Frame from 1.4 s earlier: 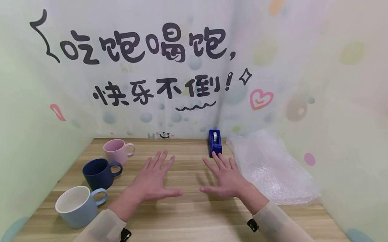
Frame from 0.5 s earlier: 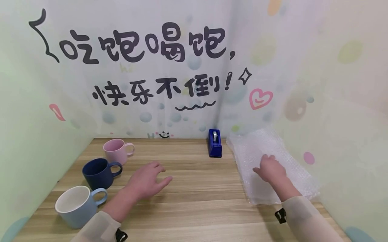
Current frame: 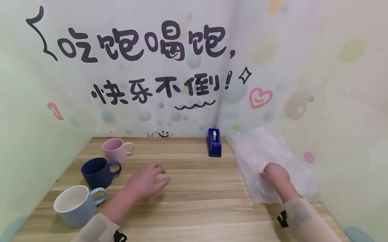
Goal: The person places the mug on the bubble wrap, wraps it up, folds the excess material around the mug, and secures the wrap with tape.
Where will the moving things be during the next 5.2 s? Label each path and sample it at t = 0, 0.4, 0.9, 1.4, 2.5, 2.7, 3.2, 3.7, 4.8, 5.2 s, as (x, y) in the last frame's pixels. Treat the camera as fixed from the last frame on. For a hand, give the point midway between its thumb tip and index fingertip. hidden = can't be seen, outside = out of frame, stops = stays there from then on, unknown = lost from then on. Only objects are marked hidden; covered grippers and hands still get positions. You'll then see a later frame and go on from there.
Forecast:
bubble wrap sheet: (272, 167) (271, 167) (257, 149) (208, 156) (190, 185) stops
left hand: (167, 176) (164, 176) (163, 173) (161, 162) (167, 187) (167, 188) (166, 187) (142, 173) (82, 201) (74, 204)
right hand: (262, 174) (266, 169) (249, 157) (223, 168) (211, 182) unknown

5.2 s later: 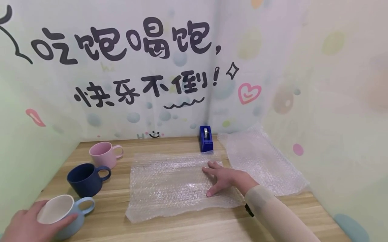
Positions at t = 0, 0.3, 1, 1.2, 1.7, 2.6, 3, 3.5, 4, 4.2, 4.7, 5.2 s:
light blue mug: (62, 216) (63, 205) (174, 162) (183, 164) stops
left hand: (60, 213) (63, 199) (174, 157) (183, 159) (183, 162) (184, 164) (185, 165) (182, 164) (136, 154) (136, 157) (161, 153) (179, 159)

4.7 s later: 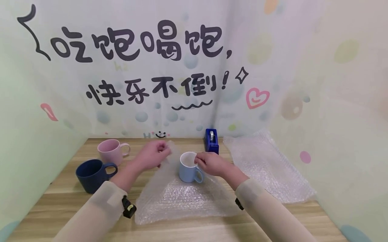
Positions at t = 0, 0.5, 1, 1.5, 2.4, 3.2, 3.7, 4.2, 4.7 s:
bubble wrap sheet: (185, 188) (189, 189) (192, 189) (195, 190) (197, 190) (199, 182) (190, 172) stops
left hand: (169, 153) (186, 160) (187, 166) (186, 167) (183, 168) (183, 169) (184, 161) (183, 154) (182, 165)
right hand: (196, 162) (196, 162) (194, 163) (192, 162) (191, 161) (188, 208) (184, 159) (189, 155) (185, 172)

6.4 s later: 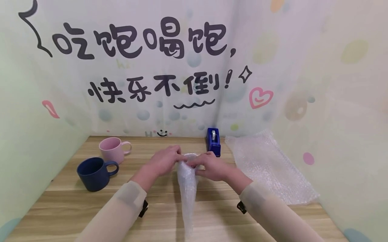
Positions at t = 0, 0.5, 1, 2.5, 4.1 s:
bubble wrap sheet: (188, 180) (189, 181) (190, 173) stops
left hand: (182, 161) (189, 166) (188, 166) (188, 159) (189, 167)
right hand: (191, 170) (191, 181) (191, 178) (190, 165) (212, 145)

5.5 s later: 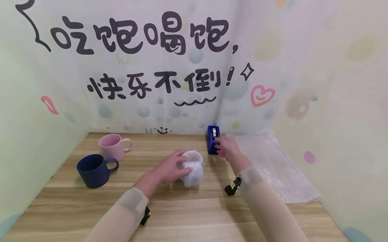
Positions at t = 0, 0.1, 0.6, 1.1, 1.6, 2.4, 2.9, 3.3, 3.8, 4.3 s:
right hand: (215, 139) (215, 140) (219, 146) (215, 159) (215, 174) (215, 148) stops

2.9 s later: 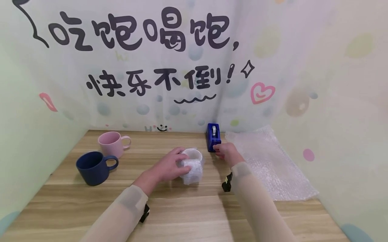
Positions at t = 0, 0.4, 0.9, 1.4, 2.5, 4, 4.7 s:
piece of clear tape: hidden hidden (215, 144) (215, 143) (212, 146) (192, 150) (190, 141)
right hand: (214, 148) (214, 151) (213, 149) (214, 149) (210, 150) (190, 140) (188, 142)

